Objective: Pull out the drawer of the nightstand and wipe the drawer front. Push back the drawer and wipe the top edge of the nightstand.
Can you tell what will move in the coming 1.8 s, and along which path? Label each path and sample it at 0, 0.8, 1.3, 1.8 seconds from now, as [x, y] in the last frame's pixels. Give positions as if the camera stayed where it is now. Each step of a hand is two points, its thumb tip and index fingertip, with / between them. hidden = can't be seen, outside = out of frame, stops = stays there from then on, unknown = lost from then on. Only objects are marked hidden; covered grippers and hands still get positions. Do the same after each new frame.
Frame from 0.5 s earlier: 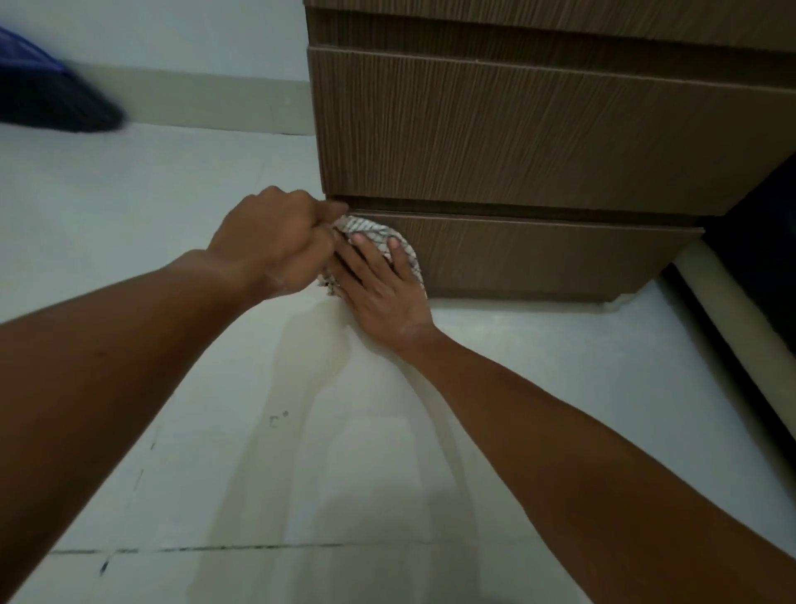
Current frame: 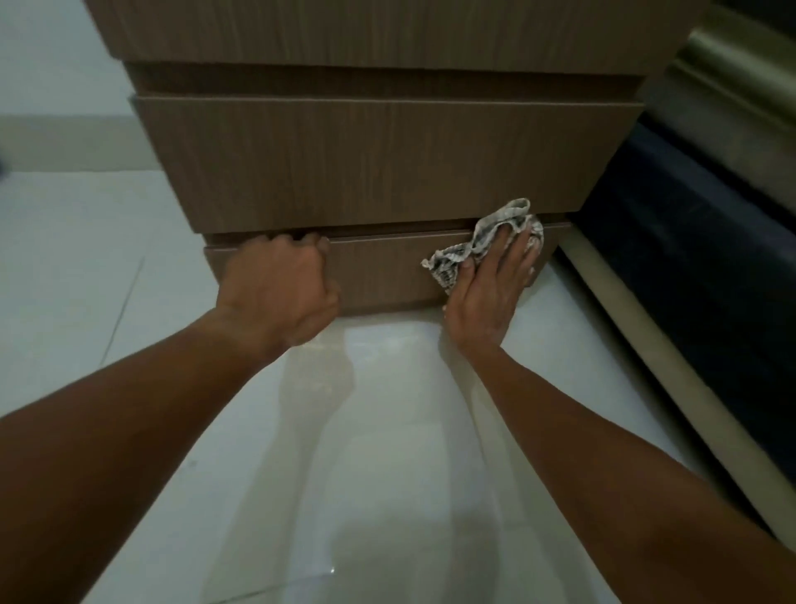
checkered cloth: [488, 242] outside outside outside
left hand: [330, 272]/[317, 264] outside outside outside
right hand: [473, 255]/[511, 227] outside outside outside

